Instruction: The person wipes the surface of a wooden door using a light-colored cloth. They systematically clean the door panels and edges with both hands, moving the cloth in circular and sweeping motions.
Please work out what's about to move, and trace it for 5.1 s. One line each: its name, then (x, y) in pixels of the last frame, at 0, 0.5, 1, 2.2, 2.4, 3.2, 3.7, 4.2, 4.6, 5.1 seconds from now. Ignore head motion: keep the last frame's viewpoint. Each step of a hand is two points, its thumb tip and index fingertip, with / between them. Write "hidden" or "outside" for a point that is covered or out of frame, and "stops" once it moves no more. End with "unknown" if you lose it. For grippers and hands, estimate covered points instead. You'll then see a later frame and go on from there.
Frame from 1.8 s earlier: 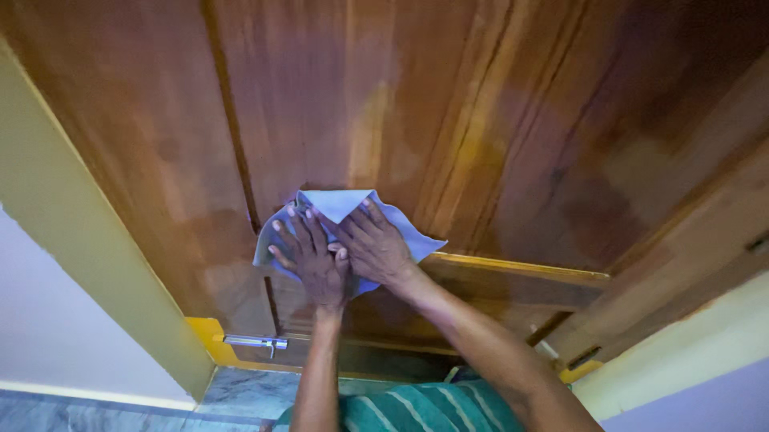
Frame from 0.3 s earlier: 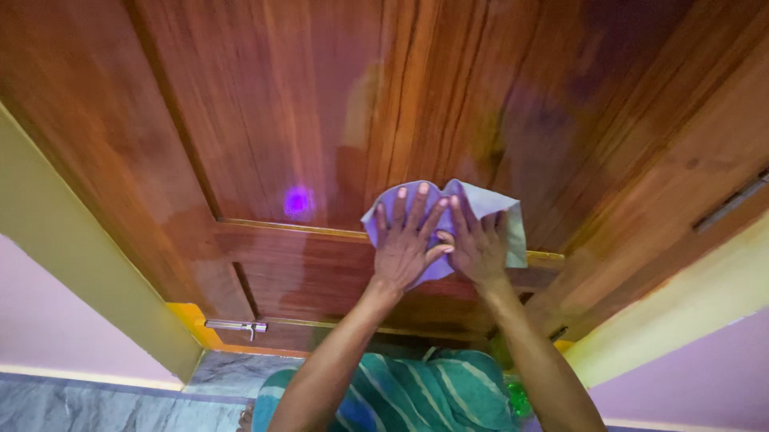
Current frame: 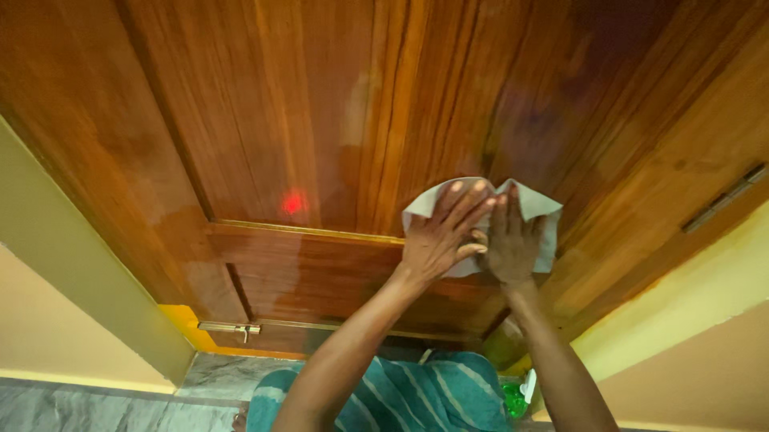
light grey cleaning cloth: (481, 224) (536, 176) (507, 119) (298, 104) (288, 106) (295, 83) (362, 28) (465, 19) (525, 41) (596, 68)
left hand: (483, 250)/(489, 198) (532, 211)/(559, 153) (506, 159)/(527, 82) (307, 120)/(277, 60) (289, 125)/(257, 62) (309, 94)/(266, 24) (392, 54)/outside (491, 40)/outside (556, 68)/outside (608, 127)/(681, 19)
right hand: (474, 229)/(503, 195) (520, 182)/(569, 146) (491, 127)/(543, 77) (291, 120)/(288, 47) (280, 123)/(272, 50) (295, 94)/(282, 23) (361, 32)/outside (461, 20)/outside (536, 34)/outside (617, 91)/(699, 36)

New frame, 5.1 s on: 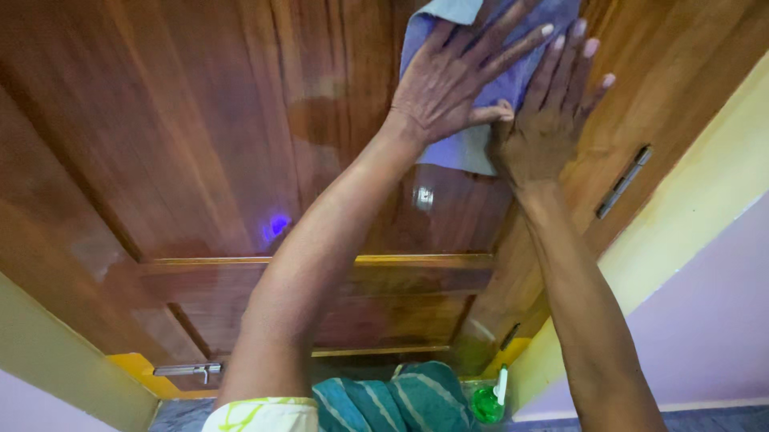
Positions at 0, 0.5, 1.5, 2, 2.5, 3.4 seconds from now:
light grey cleaning cloth: (483, 78) (486, 112) (562, 106) (625, 67) (596, 77) (452, 220)
left hand: (507, 129)/(540, 29) (499, 150)/(540, 72) (561, 96)/(623, 80) unknown
right hand: (505, 97)/(560, 40) (526, 114)/(583, 62) (637, 104)/(652, 101) (675, 46)/outside (561, 94)/(634, 50) (424, 252)/(448, 213)

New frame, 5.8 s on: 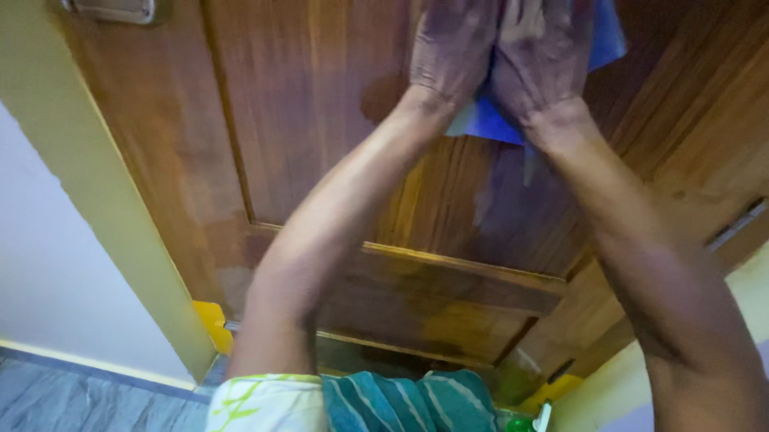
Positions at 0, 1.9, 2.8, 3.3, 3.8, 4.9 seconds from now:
light grey cleaning cloth: (517, 66) (370, 63) (281, 172) (274, 123) (244, 215) (173, 136)
right hand: (524, 36)/outside (338, 88)/outside (279, 194)/(244, 152) (243, 136)/(239, 81) (241, 239)/(209, 190) (165, 156)/(116, 112)

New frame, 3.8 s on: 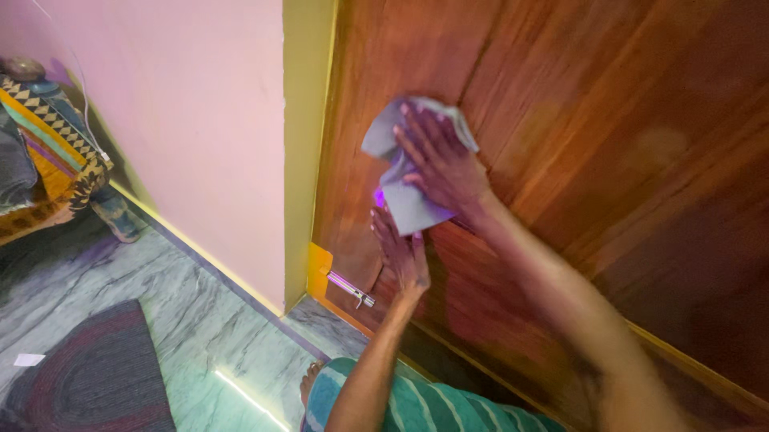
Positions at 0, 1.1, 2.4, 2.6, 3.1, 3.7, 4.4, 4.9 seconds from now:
light grey cleaning cloth: (417, 162) (393, 64) (392, 238) (406, 243) (471, 280) (490, 305) (477, 288) (517, 306)
left hand: (416, 230)/(382, 208) (377, 238)/(360, 232) (394, 241)/(365, 226) (413, 248)/(381, 226) (489, 307)/(474, 261) (494, 325)/(486, 279) (481, 298)/(454, 258) (522, 320)/(519, 288)
right hand: (403, 183)/(398, 126) (373, 82)/(361, 26) (387, 260)/(377, 228) (410, 263)/(407, 231) (470, 310)/(471, 277) (486, 324)/(496, 296) (482, 309)/(500, 287) (529, 326)/(557, 308)

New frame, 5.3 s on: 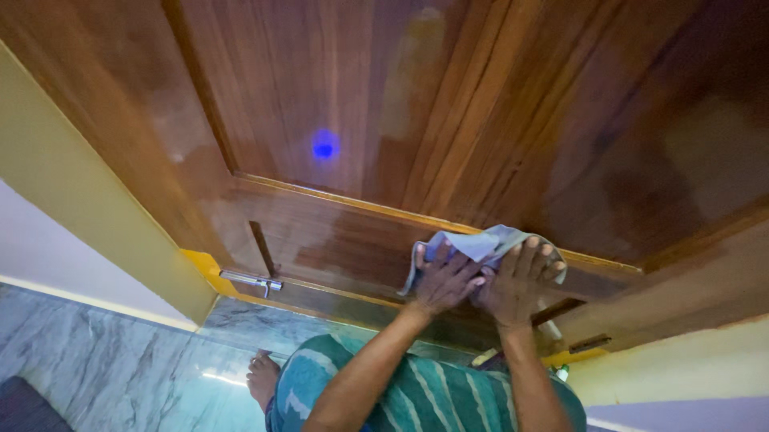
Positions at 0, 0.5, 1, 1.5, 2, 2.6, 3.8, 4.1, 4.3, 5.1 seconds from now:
light grey cleaning cloth: (483, 258) (494, 264) (454, 248) (395, 234) (302, 208) (362, 243) (489, 248) (523, 250) (541, 254) (482, 262)
left hand: (483, 279)/(486, 252) (486, 286)/(492, 264) (453, 268)/(451, 239) (398, 238)/(386, 206) (317, 209)/(277, 180) (371, 247)/(347, 232) (489, 262)/(504, 236) (512, 245)/(547, 240) (538, 251)/(568, 241) (475, 252)/(505, 251)
right hand: (483, 267)/(520, 247) (493, 266)/(540, 251) (453, 258)/(494, 235) (399, 247)/(422, 218) (328, 227)/(319, 197) (387, 264)/(372, 238) (484, 265)/(518, 245) (523, 259)/(573, 254) (538, 261)/(588, 259) (468, 271)/(502, 264)

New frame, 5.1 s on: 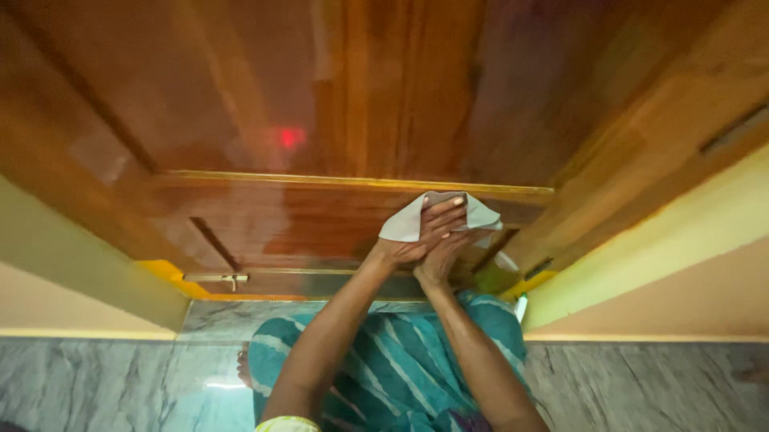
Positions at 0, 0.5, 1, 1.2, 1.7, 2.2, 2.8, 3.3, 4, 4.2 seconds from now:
light grey cleaning cloth: (439, 218) (396, 236) (367, 245) (347, 250) (283, 239) (259, 231) (272, 210) (315, 191) (373, 200) (418, 191)
left hand: (427, 209)/(457, 203) (383, 247)/(398, 229) (371, 256)/(364, 238) (355, 257)/(334, 239) (295, 244)/(273, 234) (269, 229)/(236, 223) (289, 226)/(248, 199) (308, 201)/(276, 173) (374, 205)/(348, 174) (414, 203)/(396, 171)
right hand: (430, 229)/(461, 216) (403, 240)/(431, 224) (369, 254)/(389, 231) (353, 260)/(365, 237) (320, 264)/(297, 240) (296, 242)/(268, 226) (307, 225)/(284, 196) (330, 214)/(343, 176) (387, 209)/(405, 175) (427, 199)/(450, 168)

